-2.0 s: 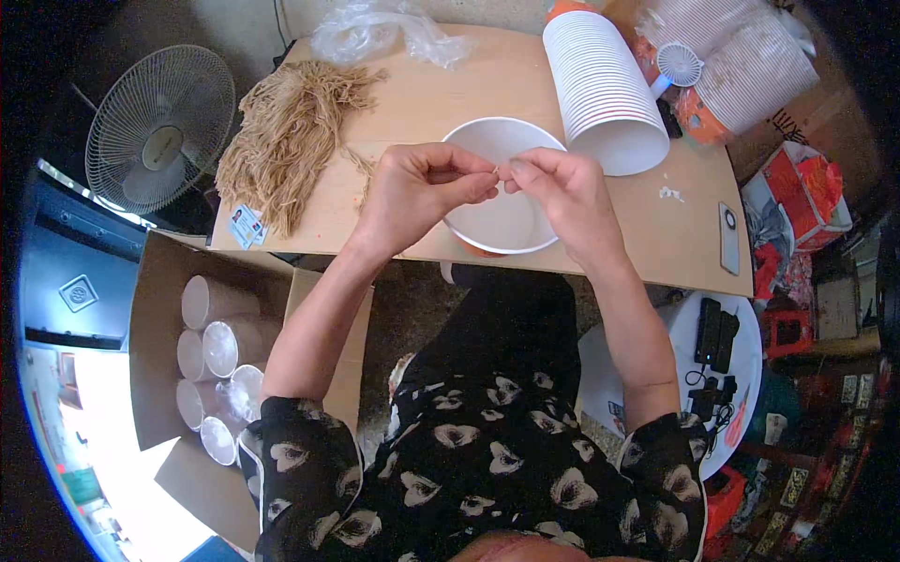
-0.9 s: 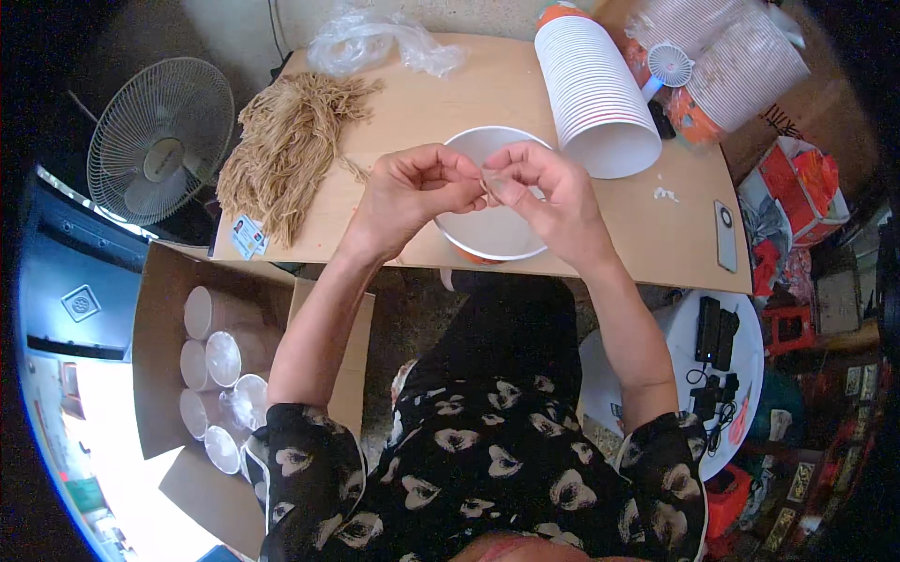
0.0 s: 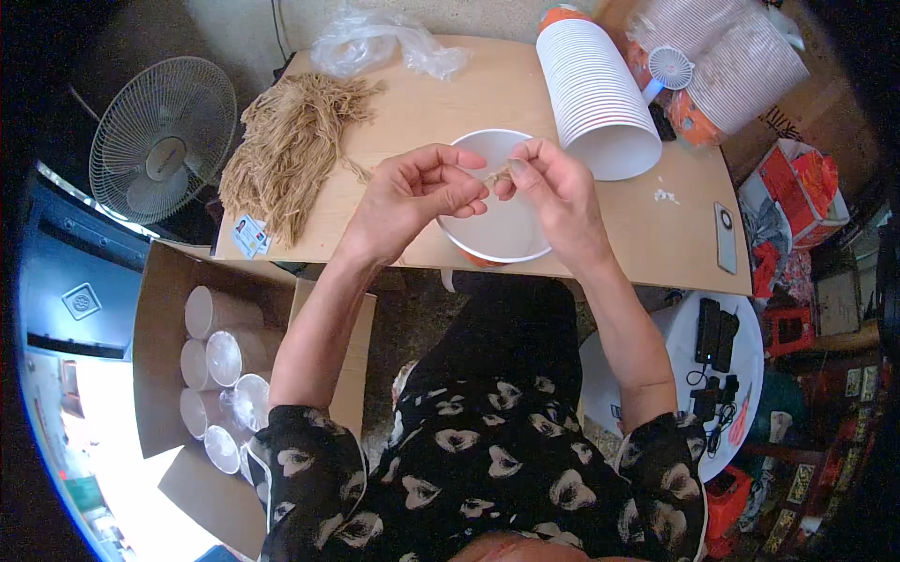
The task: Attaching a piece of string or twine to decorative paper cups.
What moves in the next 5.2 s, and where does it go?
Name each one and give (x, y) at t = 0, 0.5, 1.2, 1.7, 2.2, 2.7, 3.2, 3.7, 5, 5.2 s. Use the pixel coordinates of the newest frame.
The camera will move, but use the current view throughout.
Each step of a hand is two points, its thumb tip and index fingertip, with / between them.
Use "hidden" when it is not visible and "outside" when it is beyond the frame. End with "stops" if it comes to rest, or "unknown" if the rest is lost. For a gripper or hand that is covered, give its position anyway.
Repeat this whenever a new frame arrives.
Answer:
orange paper cup: (498, 208) (503, 209) (513, 222) (518, 208) (485, 157) (436, 32) stops
piece of twine: (494, 176) (512, 163) (566, 174) (590, 154) hidden hidden hidden hidden hidden hidden
clear plastic bag: (380, 44) (380, 44) (380, 44) (380, 44) (380, 44) (380, 44) (329, 52) stops
left hand: (475, 186)/(480, 165) (498, 176)/(497, 172) (444, 215)/(445, 205) (438, 222)/(446, 202) (414, 136)/(423, 142) (428, 87)/(425, 83) (375, 58)/(364, 47) (382, 51)/(382, 32) (587, 133)/(590, 125) (584, 135)/(589, 127)
right hand: (512, 165)/(506, 168) (518, 163)/(518, 162) (627, 162)/(614, 155) (643, 163)/(629, 155) (544, 156)/(538, 113) (486, 162)/(496, 105) (426, 129)/(427, 92) (431, 98)/(428, 70) (636, 172)/(644, 171) (637, 164)/(648, 171)

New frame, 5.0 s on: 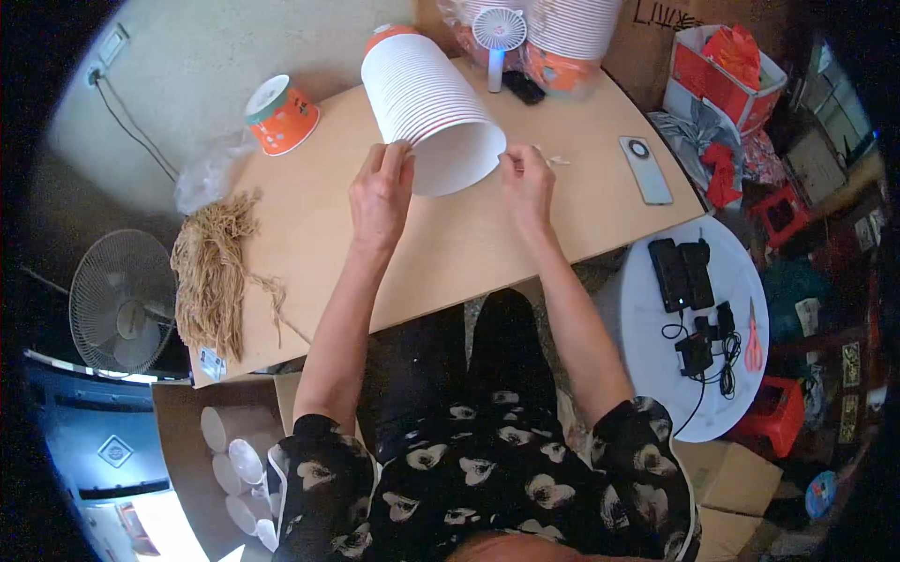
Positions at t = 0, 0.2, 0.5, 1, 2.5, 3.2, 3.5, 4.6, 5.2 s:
orange paper cup: (453, 155) (454, 154) (467, 163) (390, 244) (349, 267) (332, 274) (354, 252) (322, 208) (322, 208)
piece of twine: hidden hidden hidden hidden hidden hidden hidden (371, 327) (423, 350)
left hand: (411, 157)/(408, 149) (411, 160)/(409, 151) (423, 171)/(420, 161) (309, 215)/(343, 195) (311, 255)/(316, 242) (313, 253)/(317, 245) (283, 271)/(300, 247) (356, 337)/(349, 332) (410, 399)/(407, 398)
right hand: (500, 157)/(508, 152) (498, 149)/(512, 149) (510, 150)/(522, 156) (455, 220)/(469, 232) unknown

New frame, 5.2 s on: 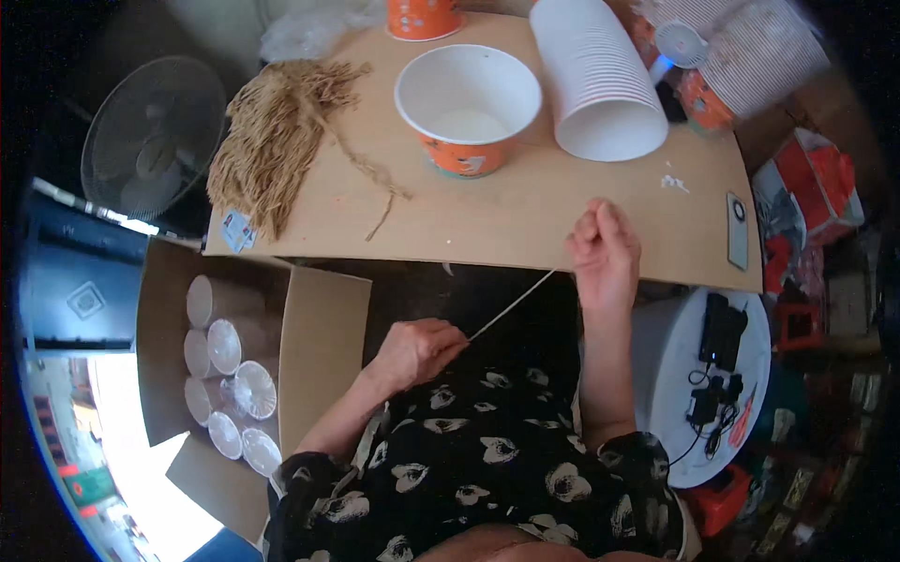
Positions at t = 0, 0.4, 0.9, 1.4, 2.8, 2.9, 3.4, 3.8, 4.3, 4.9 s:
orange paper cup: (467, 111) (467, 111) (467, 111) (467, 111) (470, 122) (470, 123) (469, 116) (461, 116) (466, 119) (462, 132)
piece of twine: (512, 305) (529, 311) (500, 298) (493, 304) (498, 287) (498, 287) (499, 285) (496, 268) (500, 265) (521, 266)
left hand: (463, 348)/(459, 346) (471, 362)/(468, 357) (498, 244)/(508, 215) (491, 245)/(486, 247) (452, 147)/(448, 134) (453, 146)/(448, 134) (473, 166)/(471, 149) (495, 155)/(508, 138) (504, 162)/(507, 153) (521, 144)/(524, 127)
right hand: (602, 211)/(586, 204) (592, 202)/(576, 195) (510, 244)/(498, 243) (503, 259)/(501, 258) (478, 155)/(492, 157) (478, 155)/(492, 158) (494, 163)/(502, 165) (508, 169)/(507, 165) (514, 172)/(512, 168) (520, 149)/(513, 144)

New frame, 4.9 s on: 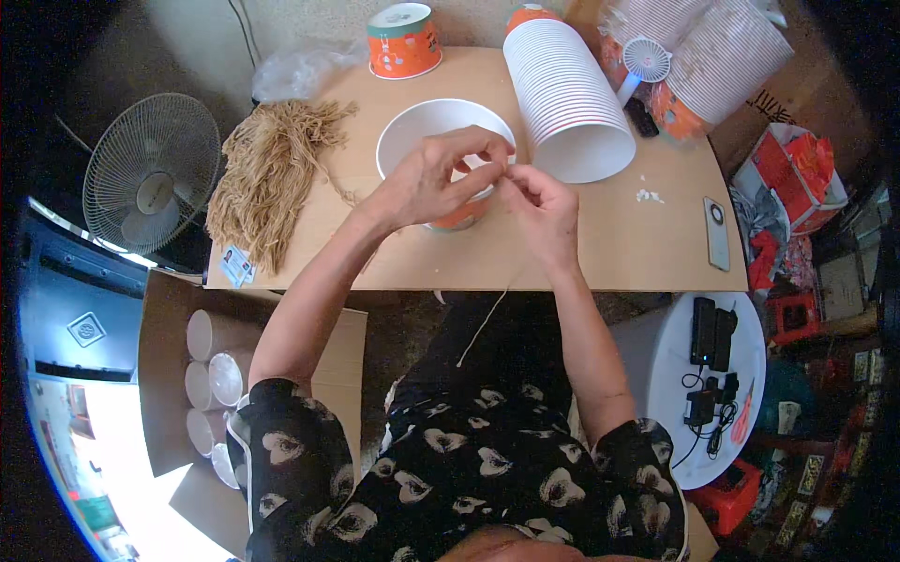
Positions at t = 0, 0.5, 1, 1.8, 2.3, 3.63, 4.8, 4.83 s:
piece of twine: (506, 288) (516, 178) (519, 181) (541, 189) (540, 189) (522, 192) (506, 193) (507, 193)
left hand: (499, 176)/(502, 160) (483, 196)/(507, 151) (524, 167)/(530, 191) (530, 185)/(522, 198) (523, 181)/(529, 189) (508, 196)/(516, 177) (498, 179)/(500, 179) (499, 179)/(502, 179)
right hand: (500, 180)/(493, 175) (535, 168)/(525, 163) (531, 181)/(523, 167) (555, 191)/(544, 181) (558, 193)/(553, 184) (527, 187)/(522, 186) (513, 199)/(524, 191) (514, 199)/(524, 191)

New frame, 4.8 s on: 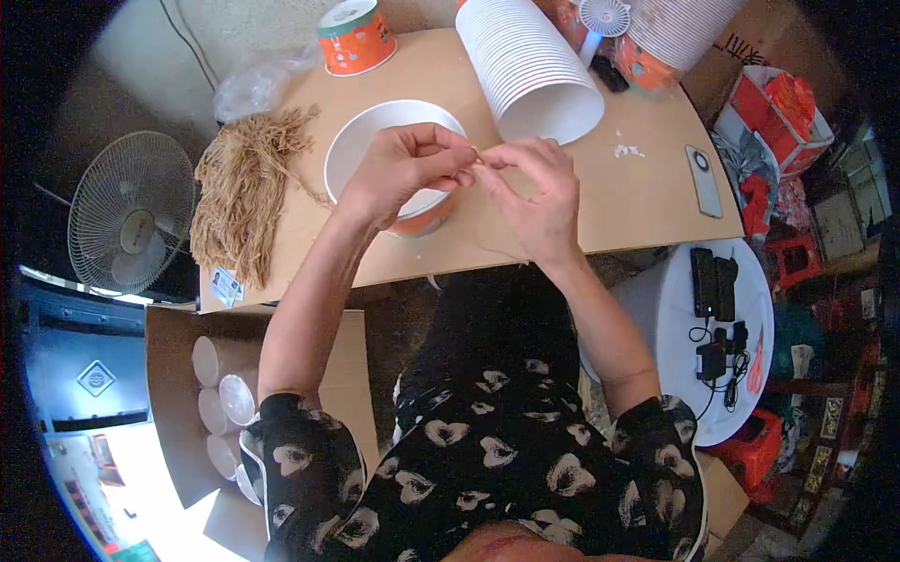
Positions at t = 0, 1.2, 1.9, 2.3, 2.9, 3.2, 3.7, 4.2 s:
piece of twine: (475, 166) (477, 189) (476, 190) (476, 190) (479, 172) (480, 170) (474, 170) (473, 176)
left hand: (465, 154)/(469, 153) (469, 162)/(473, 152) (465, 157)/(468, 158) (468, 161)/(468, 162) (471, 167)/(470, 168) (470, 174)/(471, 165) (462, 163)/(468, 162) (463, 167)/(468, 164)
right hand: (483, 171)/(492, 161) (488, 165)/(490, 160) (485, 169)/(487, 165) (484, 173)/(485, 168) (488, 166)/(483, 167) (494, 162)/(483, 165) (500, 158)/(487, 153) (479, 168)/(479, 163)

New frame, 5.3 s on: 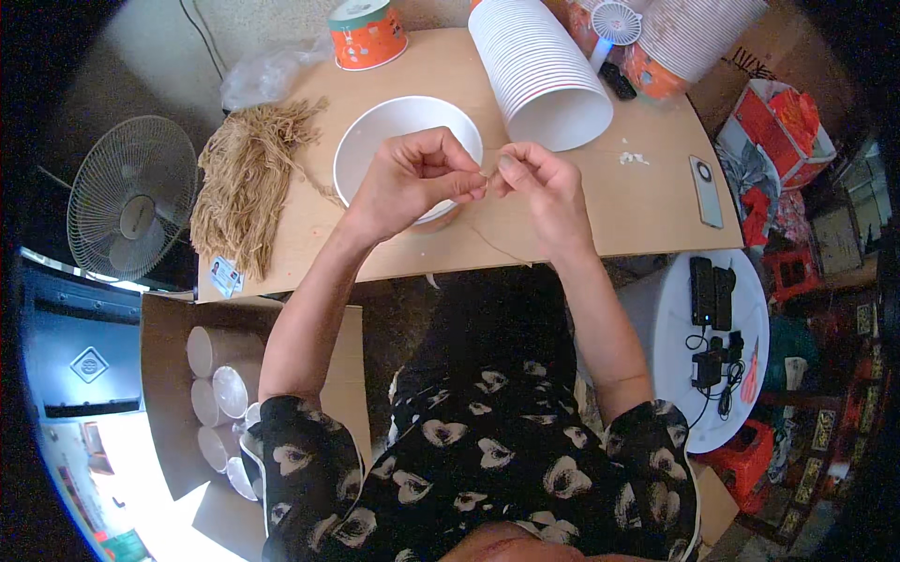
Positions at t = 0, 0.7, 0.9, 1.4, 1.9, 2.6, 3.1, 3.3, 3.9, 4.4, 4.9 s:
piece of twine: (487, 183) (489, 184) (490, 184) (490, 184) (491, 180) (495, 179) (493, 184) (493, 184) (496, 180) (505, 198) (531, 225)
left hand: (475, 180)/(469, 177) (477, 182)/(475, 182) (479, 187)/(476, 184) (478, 182)/(478, 182) (478, 182)/(475, 178) (482, 189)/(488, 166) (481, 184)/(483, 178) (480, 186)/(482, 175) (485, 188)/(491, 177) (487, 186)/(487, 187) (466, 214)/(474, 205)
right hand: (499, 162)/(494, 165) (510, 166)/(502, 166) (502, 174)/(499, 176) (503, 176)/(500, 172) (506, 178)/(504, 173) (510, 171)/(504, 171) (503, 179)/(499, 180) (505, 178)/(500, 180) (518, 165)/(514, 168) (514, 211)/(506, 212) (610, 253)/(592, 262)

